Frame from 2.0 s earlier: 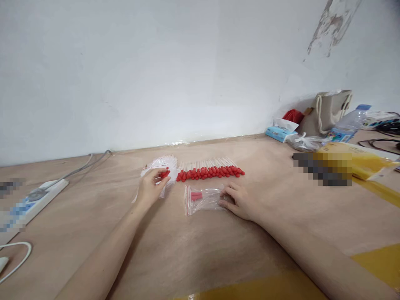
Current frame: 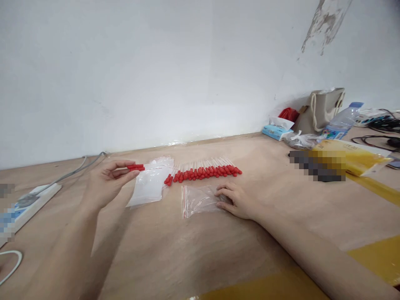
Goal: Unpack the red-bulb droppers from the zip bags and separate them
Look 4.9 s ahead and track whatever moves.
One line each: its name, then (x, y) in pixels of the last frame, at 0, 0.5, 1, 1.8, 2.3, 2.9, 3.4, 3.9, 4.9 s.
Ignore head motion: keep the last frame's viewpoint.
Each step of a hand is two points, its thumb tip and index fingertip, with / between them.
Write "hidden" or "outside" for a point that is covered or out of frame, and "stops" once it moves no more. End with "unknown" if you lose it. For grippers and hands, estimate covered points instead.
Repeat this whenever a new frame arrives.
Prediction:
clear zip bag: (202, 201) (202, 201) (201, 203) (199, 207) (140, 200) (149, 189) stops
bunch of red-bulb droppers: (144, 167) (172, 173) (170, 176) (170, 176) (170, 176) (170, 176) hidden hidden hidden
red dropper bulb: hidden hidden hidden hidden hidden hidden (164, 172) (190, 197) (192, 199)
clear dropper tube: hidden hidden hidden hidden hidden hidden (171, 163) (206, 195) (204, 200)
left hand: (140, 171)/(136, 164) (171, 175)/(176, 172) (179, 187)/(181, 183) (184, 214)/(177, 193) (134, 173)/(141, 176) (158, 170)/(159, 170) (163, 171)/(160, 178) (189, 200)/(188, 200) (194, 200)/(194, 200)
right hand: (219, 205)/(216, 196) (219, 205)/(216, 196) (219, 206)/(214, 197) (219, 215)/(211, 198) (220, 205)/(213, 196) (220, 205)/(213, 196) (220, 206)/(214, 196) (214, 205)/(210, 184) (202, 200)/(203, 200)

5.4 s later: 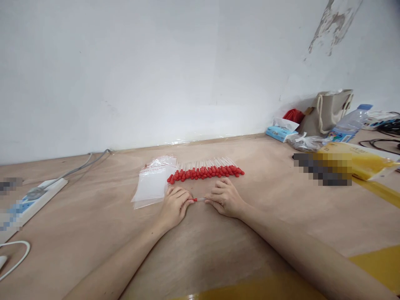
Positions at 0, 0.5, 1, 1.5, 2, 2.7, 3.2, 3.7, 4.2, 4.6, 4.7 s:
red dropper bulb: (193, 200) (177, 188) stops
clear dropper tube: (205, 200) (208, 186) (202, 189) (203, 190) (203, 190) (203, 190) (203, 190) hidden hidden hidden hidden
red dropper bulb: hidden hidden (170, 179) (170, 178) (169, 171) (193, 201) (193, 205) (179, 195) (170, 191) stops
clear dropper tube: hidden hidden hidden (173, 166) (174, 156) (206, 201) (205, 206) (206, 194) (207, 188) stops
left hand: (192, 199)/(191, 203) (180, 190)/(183, 187) (180, 194)/(178, 189) (177, 176)/(174, 174) (169, 175)/(166, 174) (195, 205)/(196, 199) (193, 205)/(190, 210) (178, 195)/(183, 194) (173, 190)/(171, 189) (165, 179)/(164, 180) (165, 178)/(164, 179)
right hand: (208, 201)/(206, 199) (212, 189)/(208, 189) (200, 202)/(199, 192) (203, 207)/(200, 190) (204, 206)/(203, 181) (204, 202)/(202, 199) (205, 206)/(203, 206) (213, 197)/(203, 191) (213, 188)/(210, 191) (202, 201)/(205, 193) (202, 202)/(204, 193)

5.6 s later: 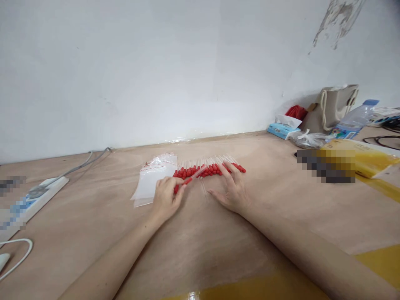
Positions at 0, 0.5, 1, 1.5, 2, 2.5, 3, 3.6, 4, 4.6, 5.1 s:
red dropper bulb: (187, 181) (193, 199) (194, 202) (194, 202) (192, 201) (169, 184) (169, 187) stops
clear dropper tube: (199, 172) (207, 198) (206, 202) (205, 202) (203, 201) (213, 181) (207, 188) (207, 192) hidden hidden hidden
red dropper bulb: hidden hidden hidden hidden hidden hidden (173, 179) (175, 174) (174, 177) (196, 198) (196, 201)
clear dropper tube: hidden hidden hidden hidden hidden hidden hidden (178, 163) (184, 165) (207, 198) (207, 201)
left hand: (183, 186)/(183, 185) (196, 201)/(197, 193) (196, 203)/(196, 203) (195, 202)/(194, 204) (193, 201)/(194, 204) (171, 186)/(174, 182) (170, 186)/(168, 184) (178, 173)/(172, 178) (174, 180)/(174, 182) (198, 201)/(201, 195) (198, 203)/(196, 204)
right hand: (211, 190)/(218, 165) (206, 199)/(205, 197) (209, 202)/(204, 201) (212, 201)/(203, 202) (214, 201)/(200, 203) (221, 185)/(214, 181) (206, 194)/(206, 188) (203, 204)/(204, 187) (209, 193)/(210, 176) (207, 198)/(205, 196) (212, 199)/(205, 201)

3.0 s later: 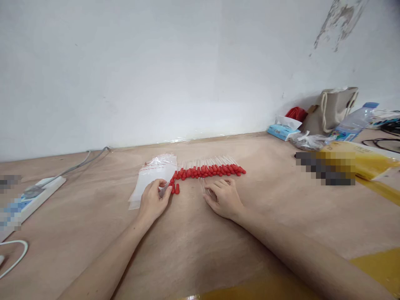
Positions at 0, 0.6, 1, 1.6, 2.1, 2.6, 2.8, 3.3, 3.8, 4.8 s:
red dropper bulb: (173, 180) (174, 174) (174, 178) (196, 199) (196, 203) (180, 190) (164, 180) (166, 185) stops
clear dropper tube: hidden (178, 164) (184, 165) (208, 199) (208, 203) (211, 188) (213, 183) (209, 190) (208, 191) hidden
red dropper bulb: hidden hidden hidden hidden hidden (173, 178) (173, 178) (173, 178) (173, 177) (197, 196)
clear dropper tube: hidden hidden hidden hidden hidden hidden hidden hidden (176, 165) (209, 196)
left hand: (170, 187)/(167, 185) (177, 174)/(172, 179) (174, 182)/(174, 183) (198, 202)/(201, 196) (198, 204)/(196, 205) (179, 192)/(183, 190) (163, 183)/(166, 176) (171, 183)/(166, 180) (174, 175)/(170, 180) (197, 198)/(199, 193)
right hand: (206, 195)/(206, 190) (203, 206)/(204, 188) (209, 195)/(211, 178) (208, 200)/(205, 198) (212, 201)/(205, 202) (219, 190)/(212, 187) (219, 187)/(213, 181) (209, 192)/(210, 189) (207, 197)/(206, 184) (208, 197)/(205, 194)

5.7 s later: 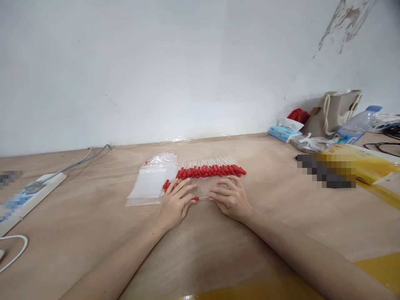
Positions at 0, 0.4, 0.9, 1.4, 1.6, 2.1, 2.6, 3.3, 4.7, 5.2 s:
red dropper bulb: (195, 198) (169, 177) (169, 183) hidden hidden hidden hidden hidden hidden hidden
clear dropper tube: (207, 198) (216, 180) (212, 188) (212, 191) hidden hidden hidden hidden hidden hidden
red dropper bulb: hidden hidden (180, 173) (180, 173) (181, 173) (190, 190) (197, 198) (197, 201) (167, 184) (167, 184)
clear dropper tube: hidden hidden hidden hidden (183, 163) (203, 180) (209, 198) (208, 200) (218, 187) (214, 191)
left hand: (192, 199)/(196, 199) (169, 181)/(172, 176) (174, 183)/(169, 183) (184, 171)/(179, 171) (186, 168)/(179, 174) (188, 191)/(186, 192) (198, 202)/(199, 196) (195, 200)/(198, 201) (172, 183)/(169, 182) (172, 182)/(170, 180)
right hand: (213, 197)/(208, 196) (221, 184)/(218, 180) (217, 187)/(216, 187) (214, 186)/(214, 186) (216, 185)/(212, 182) (214, 191)/(217, 169) (208, 199)/(205, 196) (213, 199)/(206, 201) (222, 186)/(220, 187) (215, 190)/(214, 189)

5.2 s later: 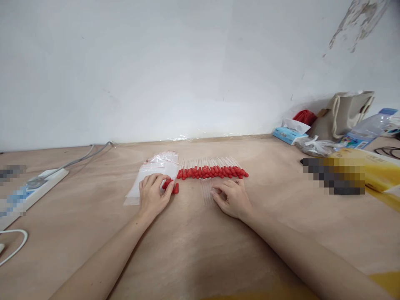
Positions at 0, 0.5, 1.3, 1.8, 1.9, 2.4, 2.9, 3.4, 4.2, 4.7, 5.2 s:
red dropper bulb: hidden (190, 172) (192, 193) (193, 201) (193, 202) (192, 205) (171, 180) (165, 185) (164, 184) stops
clear dropper tube: hidden (191, 163) (207, 193) (205, 201) (205, 202) (204, 204) (217, 181) (218, 190) (215, 192) hidden hidden
red-bulb dropper: hidden hidden hidden hidden hidden hidden hidden hidden (187, 169) (197, 189) (203, 199)
left hand: (171, 182)/(170, 179) (197, 171)/(198, 169) (185, 197)/(191, 195) (195, 204)/(199, 195) (196, 204)/(198, 201) (194, 206)/(193, 207) (171, 184)/(176, 179) (164, 178)/(163, 175) (192, 172)/(193, 172) (183, 198)/(186, 196) (189, 203)/(196, 200)
right hand: (215, 191)/(214, 191) (219, 187)/(212, 181) (214, 193)/(222, 175) (207, 201)/(205, 199) (207, 203)/(205, 201) (210, 204)/(205, 202) (224, 185)/(220, 181) (224, 188)/(222, 188) (214, 192)/(214, 184) (220, 185)/(219, 174) (207, 204)/(205, 197)

